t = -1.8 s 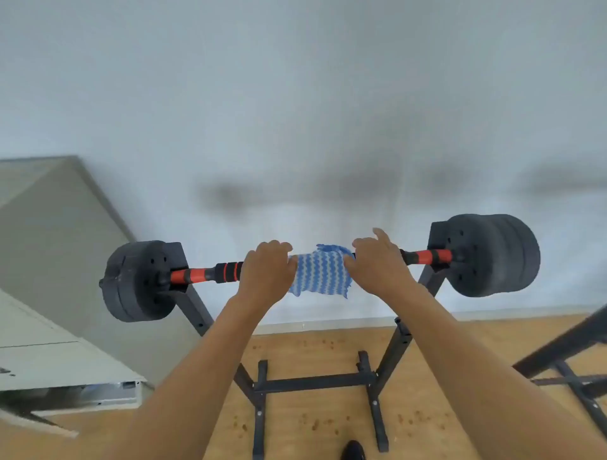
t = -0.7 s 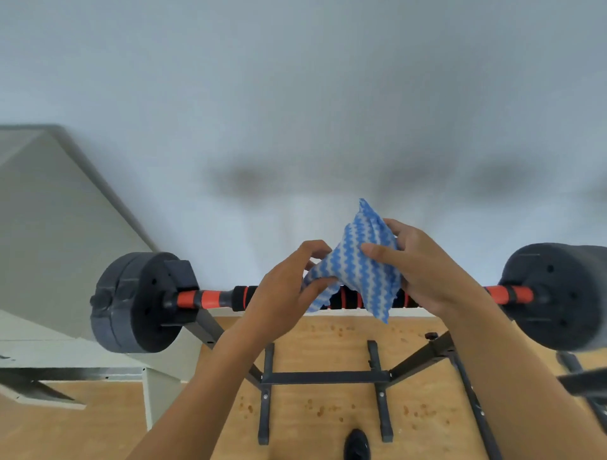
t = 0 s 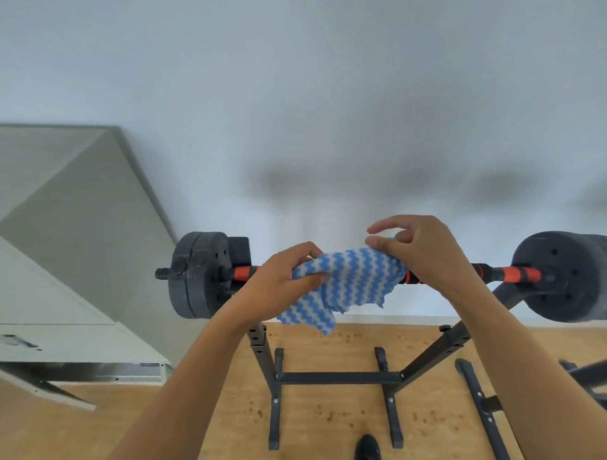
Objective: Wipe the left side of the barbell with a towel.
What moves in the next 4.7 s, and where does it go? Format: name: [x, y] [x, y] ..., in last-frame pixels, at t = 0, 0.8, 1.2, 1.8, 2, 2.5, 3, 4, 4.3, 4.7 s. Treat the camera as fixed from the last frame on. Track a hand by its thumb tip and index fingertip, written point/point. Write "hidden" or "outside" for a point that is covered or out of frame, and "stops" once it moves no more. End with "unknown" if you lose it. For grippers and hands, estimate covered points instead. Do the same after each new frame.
blue and white zigzag towel: [343, 283] [317, 312] [312, 315] [257, 283] [239, 280] [272, 285] [245, 282] [263, 260] [278, 276] [292, 232]
left hand: [327, 269]/[325, 269] [320, 306]/[308, 283] [302, 310]/[291, 309] [206, 273]/[188, 250] [206, 273]/[189, 252] [207, 275]/[187, 254] [206, 275]/[186, 255] [205, 277]/[186, 259] [204, 280]/[184, 263] [208, 313]/[182, 298]
right hand: [370, 231]/[372, 233] [312, 286]/[316, 279] [305, 283]/[308, 277] [278, 289]/[251, 263] [260, 273]/[234, 260] [283, 287]/[262, 278] [268, 272]/[240, 268] [285, 269]/[284, 273] [301, 285]/[260, 276] [319, 228]/[289, 212]

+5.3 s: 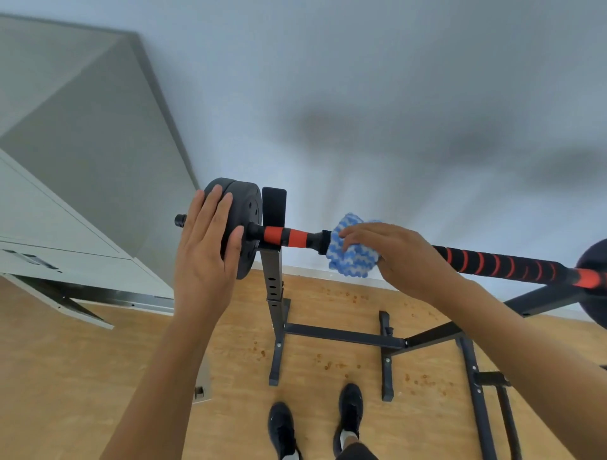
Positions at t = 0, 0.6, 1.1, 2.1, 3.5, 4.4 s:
blue and white zigzag towel: [351, 248] [379, 252] [379, 279] [429, 277] [369, 246] [362, 252]
black and red barbell with weight plates: [417, 255] [420, 250] [420, 250] [420, 250] [431, 254] [421, 251]
left hand: [235, 227]/[222, 195] [402, 267]/[377, 243] [373, 266]/[371, 263] [408, 200]/[390, 203] [308, 241]/[311, 221] [303, 250]/[309, 232]
right hand: [372, 257]/[347, 244] [404, 231]/[373, 233] [397, 259]/[383, 252] [422, 250]/[414, 252] [336, 223]/[334, 224] [335, 219]/[338, 221]

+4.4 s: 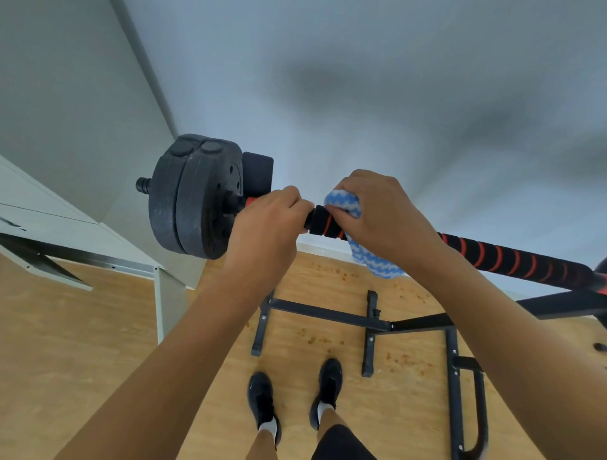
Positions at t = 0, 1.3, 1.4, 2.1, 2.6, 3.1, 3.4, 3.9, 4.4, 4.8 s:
blue and white zigzag towel: [360, 245] [347, 234] [348, 236] [340, 263] [373, 255] [370, 269] [360, 258] [364, 253] [364, 262] [362, 253]
black and red barbell with weight plates: [427, 244] [424, 242] [423, 243] [423, 240] [415, 240] [421, 242] stops
left hand: [290, 235]/[299, 214] [299, 219]/[306, 213] [296, 218]/[305, 213] [300, 215]/[305, 213] [309, 226]/[313, 201] [300, 219]/[308, 210] [327, 228]/[327, 205] [324, 238]/[326, 196] [334, 226]/[331, 225] [330, 234]/[329, 217]
right hand: [331, 202]/[335, 204] [332, 211]/[336, 207] [334, 222]/[336, 214] [329, 239]/[332, 234] [352, 203]/[369, 218] [348, 220]/[354, 226] [348, 216]/[356, 225] [352, 201]/[358, 204] [351, 232]/[349, 223] [346, 213]/[350, 212]

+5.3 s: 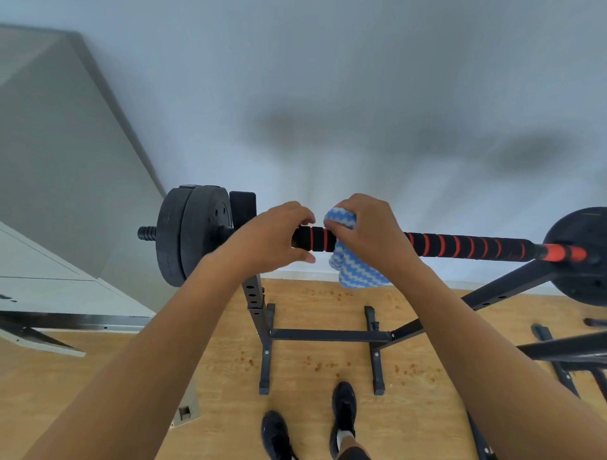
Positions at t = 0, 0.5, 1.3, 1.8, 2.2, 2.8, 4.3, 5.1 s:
blue and white zigzag towel: [352, 256] [345, 264] [349, 267] [341, 265] [365, 276] [367, 261] [361, 272] [360, 259]
left hand: [314, 254]/[311, 231] [310, 237]/[302, 242] [314, 234]/[305, 242] [314, 246]/[301, 245] [314, 236]/[308, 244] [325, 244]/[314, 242] [325, 237]/[317, 243] [324, 246]/[323, 238]
right hand: [330, 218]/[338, 223] [327, 243]/[326, 239] [333, 242]/[331, 241] [333, 247]/[334, 243] [354, 234]/[355, 234] [343, 229]/[353, 236] [340, 239]/[340, 240] [340, 221]/[344, 226]

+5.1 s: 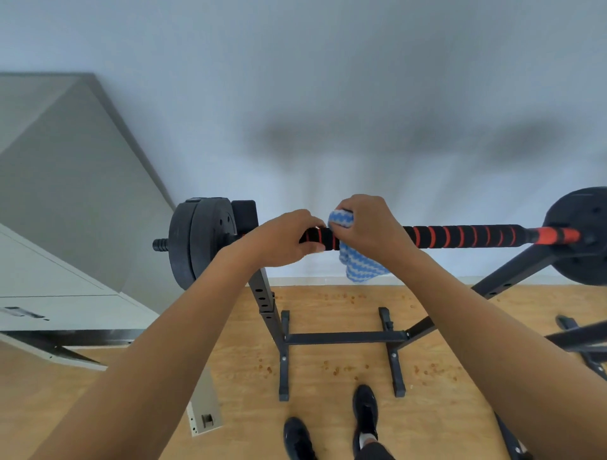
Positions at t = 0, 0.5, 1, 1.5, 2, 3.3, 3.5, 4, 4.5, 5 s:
blue and white zigzag towel: [356, 254] [350, 254] [380, 246] [382, 258] [379, 263] [373, 259] [378, 264] [375, 258] stops
left hand: [321, 245]/[321, 237] [322, 231]/[315, 245] [336, 255]/[331, 231] [328, 220]/[323, 233] [330, 239]/[319, 246] [332, 248]/[327, 239] [332, 244]/[324, 247] [334, 251]/[330, 240] [335, 244]/[331, 238] [331, 240]/[326, 245]
right hand: [334, 221]/[339, 224] [339, 244]/[338, 241] [354, 211]/[359, 214] [347, 230]/[350, 231] [353, 239]/[350, 238] [348, 229]/[352, 230] [351, 237]/[352, 236] [349, 225]/[356, 230] [349, 218]/[357, 224] [350, 241]/[354, 241]

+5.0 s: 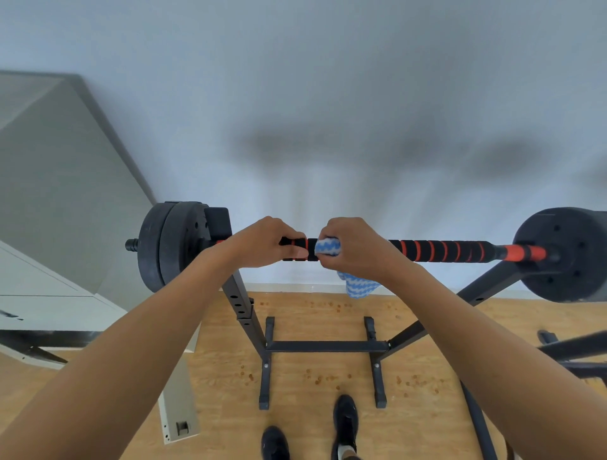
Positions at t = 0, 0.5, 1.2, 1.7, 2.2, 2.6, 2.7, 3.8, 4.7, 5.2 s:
blue and white zigzag towel: [345, 268] [349, 270] [349, 265] [344, 263] [360, 276] [370, 267] [369, 267] [366, 268] [363, 267] [361, 264]
left hand: [304, 250]/[300, 254] [304, 258]/[300, 245] [304, 254]/[299, 252] [302, 264]/[300, 244] [303, 261]/[298, 253] [319, 261]/[314, 238] [321, 257]/[314, 239] [319, 255]/[309, 256] [316, 234]/[294, 249] [295, 233]/[299, 227]
right hand: [321, 252]/[325, 252] [323, 244]/[325, 242] [321, 250]/[322, 246] [322, 249]/[322, 245] [347, 243]/[348, 240] [333, 230]/[334, 232] [333, 233]/[335, 237] [338, 246]/[338, 244] stops

